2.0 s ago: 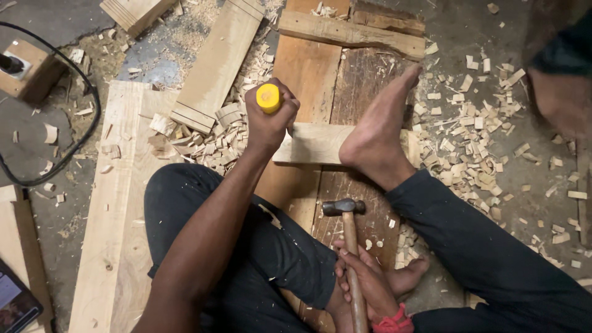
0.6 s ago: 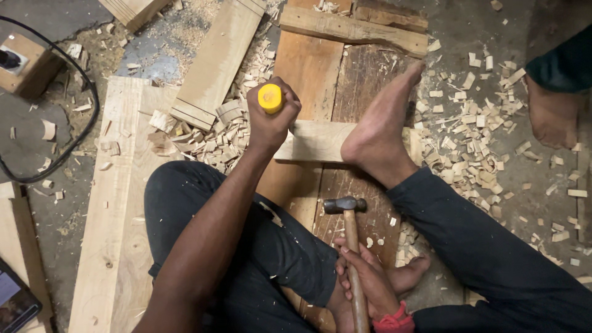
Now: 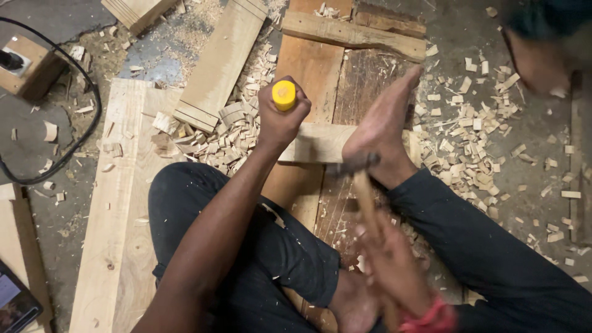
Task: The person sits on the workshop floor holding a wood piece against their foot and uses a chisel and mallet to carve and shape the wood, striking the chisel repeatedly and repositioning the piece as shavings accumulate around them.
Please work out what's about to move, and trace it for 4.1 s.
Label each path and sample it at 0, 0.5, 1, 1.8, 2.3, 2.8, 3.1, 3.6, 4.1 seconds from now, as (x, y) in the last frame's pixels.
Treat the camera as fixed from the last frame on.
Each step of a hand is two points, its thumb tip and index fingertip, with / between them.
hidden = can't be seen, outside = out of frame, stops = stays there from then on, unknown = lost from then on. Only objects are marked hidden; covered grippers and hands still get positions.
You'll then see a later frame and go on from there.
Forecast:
yellow-handled chisel: (284, 101) (296, 103) (302, 94) (297, 99) (305, 108) (302, 103) (298, 114) (299, 117) (300, 122)
ball-peen hammer with wooden handle: (372, 222) (361, 103) (514, 68) (408, 147) (516, 139) (415, 140) (449, 128) (364, 123) (553, 201)
left hand: (307, 98)/(301, 104) (318, 104)/(308, 106) (325, 96)/(316, 100) (322, 102)/(311, 107) (327, 112)/(315, 116) (323, 106)/(313, 109) (319, 119)/(311, 120) (322, 120)/(312, 119) (320, 125)/(312, 126)
right hand: (360, 228)/(358, 220) (374, 131)/(390, 87) (467, 104)/(463, 73) (412, 184)/(407, 140) (354, 124)/(412, 74) (411, 168)/(419, 166) (439, 168)/(460, 153) (386, 161)/(397, 138) (385, 74)/(427, 48)

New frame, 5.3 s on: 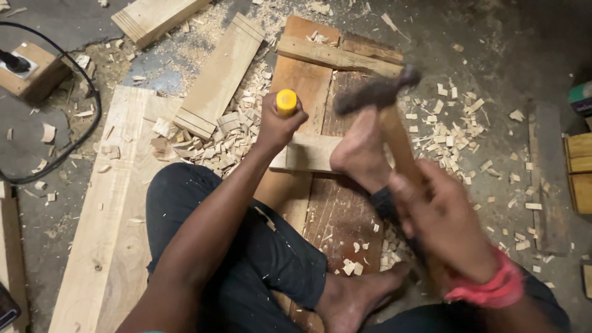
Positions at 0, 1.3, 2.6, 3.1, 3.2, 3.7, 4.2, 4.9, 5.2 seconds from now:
yellow-handled chisel: (287, 109) (287, 108) (284, 112) (288, 120) (288, 119) (289, 119) (290, 120) (287, 129) (292, 133)
ball-peen hammer with wooden handle: (402, 157) (514, 83) (377, 122) (397, 119) (347, 119) (345, 124) (352, 122) (454, 100) (397, 128)
left hand: (306, 113)/(298, 114) (308, 114)/(299, 111) (305, 116)/(297, 115) (308, 125)/(301, 124) (307, 124)/(300, 121) (309, 122)/(302, 124) (311, 124)/(304, 119) (307, 134)/(300, 134) (309, 138)/(301, 137)
right hand: (398, 179)/(397, 181) (331, 107)/(350, 86) (376, 157)/(385, 167) (366, 153)/(392, 121) (370, 152)/(393, 118) (356, 150)/(359, 134) (357, 146)/(362, 141) (415, 149)/(423, 152) (370, 126)/(381, 110)

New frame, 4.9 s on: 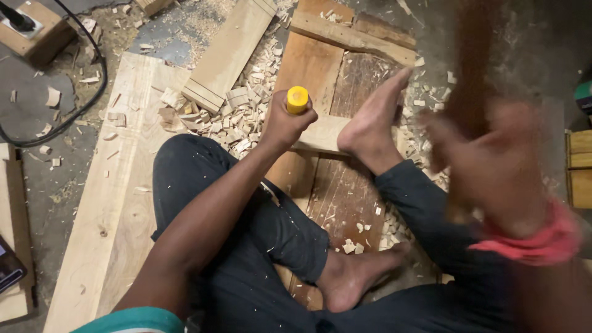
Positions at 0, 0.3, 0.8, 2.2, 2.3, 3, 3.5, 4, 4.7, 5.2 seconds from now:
yellow-handled chisel: (296, 106) (301, 111) (303, 113) (260, 100) (261, 99) (266, 101) (269, 100) (260, 102) (264, 99) (267, 97)
ball-peen hammer with wooden handle: (472, 79) (412, 106) (454, 103) outside outside (281, 21) (285, 24) (301, 42) outside (256, 23)
left hand: (316, 113)/(309, 113) (318, 117)/(310, 116) (320, 122)/(313, 119) (253, 78)/(253, 82) (258, 81)/(255, 82) (282, 91)/(279, 94) (279, 88)/(278, 89) (257, 82)/(260, 89) (264, 83)/(265, 90) (271, 81)/(270, 85)
right hand: (428, 128)/(435, 132) (384, 103)/(396, 88) (345, 126)/(351, 114) outside outside (212, 42)/(200, 41) (239, 35)/(216, 26) (264, 56)/(244, 21) (225, 4)/outside (214, 27)/(201, 20)

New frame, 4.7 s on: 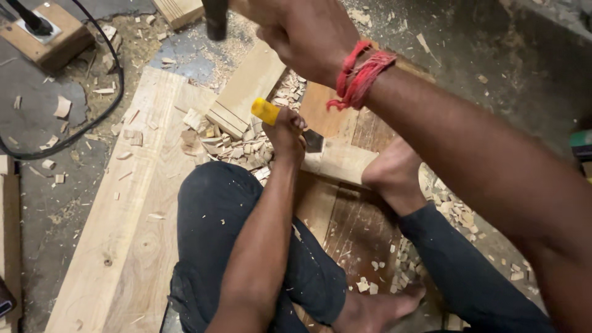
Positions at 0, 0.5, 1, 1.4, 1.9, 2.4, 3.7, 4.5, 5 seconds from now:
yellow-handled chisel: (287, 124) (290, 123) (278, 137) (285, 140) (276, 147) (282, 145) (336, 125) (337, 127) (319, 143)
ball-peen hammer with wooden handle: (301, 23) (298, 56) (319, 86) (274, 60) (335, 92) (302, 80) (446, 200) (450, 236) (417, 193)
left hand: (288, 109)/(288, 115) (296, 107)/(295, 112) (278, 121)/(279, 129) (289, 126)/(290, 134) (273, 133)/(273, 137) (283, 135)/(283, 138) (355, 128)/(348, 127) (360, 140)/(354, 133) (339, 152)/(338, 138)
right hand: (272, 35)/(255, 17) (255, 56)/(241, 46) (277, 89)/(251, 61) (248, 60)/(238, 40) (291, 99)/(286, 92) (257, 87)/(238, 53) (429, 205)/(434, 175) (434, 233)/(434, 212) (404, 193)/(412, 168)

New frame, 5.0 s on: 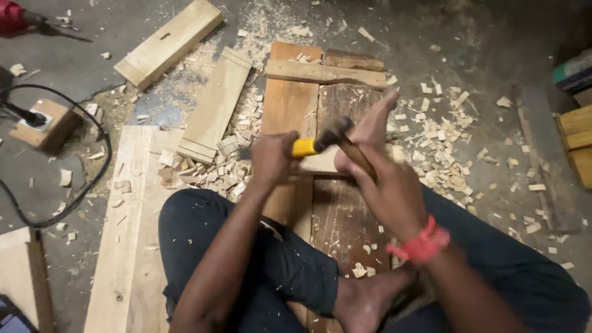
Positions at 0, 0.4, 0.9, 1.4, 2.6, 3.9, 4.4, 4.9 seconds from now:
yellow-handled chisel: (283, 149) (279, 148) (265, 150) (262, 158) (278, 123) (282, 117) (290, 116) (296, 116)
ball-peen hammer with wooden handle: (365, 166) (402, 313) (375, 318) (376, 308) (360, 276) (364, 273) (333, 111) (344, 121)
short pale wood block: (331, 161) (334, 157) (334, 145) (325, 151) (326, 157) stops
left hand: (304, 152)/(300, 140) (292, 170)/(287, 142) (289, 161)/(295, 148) (284, 151)/(291, 146) (295, 123)/(289, 124) (302, 119)/(296, 122) (309, 120)/(303, 118) (314, 120)/(306, 120)
right hand: (354, 170)/(354, 146) (392, 319)/(392, 293) (364, 329)/(366, 290) (367, 321)/(368, 289) (347, 268)/(346, 258) (355, 270)/(356, 254) (331, 119)/(326, 84) (351, 140)/(370, 103)

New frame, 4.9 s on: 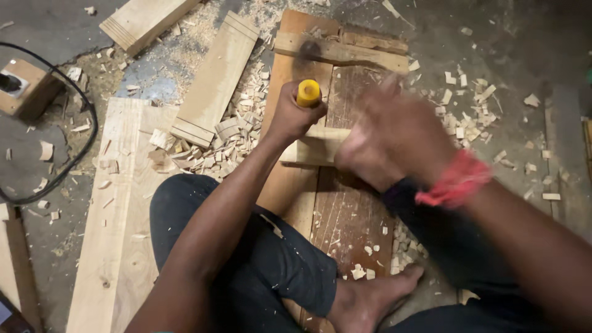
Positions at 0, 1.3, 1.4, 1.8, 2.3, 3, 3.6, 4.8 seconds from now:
yellow-handled chisel: (306, 100) (299, 112) (300, 104) (301, 121) (304, 124) (280, 97) (291, 103) (303, 96)
ball-peen hammer with wooden handle: (361, 111) (357, 117) (371, 117) (512, 180) (386, 109) (484, 180) (445, 195) hidden
left hand: (326, 106)/(317, 105) (320, 114)/(314, 108) (321, 112)/(313, 108) (321, 127)/(314, 126) (321, 133)/(314, 129) (302, 101)/(293, 101) (312, 109)/(304, 110) (322, 102)/(314, 100)
right hand: (366, 133)/(392, 93) (359, 134)/(369, 122) (368, 143)/(376, 139) (327, 127)/(384, 63) (376, 134)/(385, 128) (461, 193)/(450, 181) (423, 212)/(420, 201) (339, 133)/(383, 85)

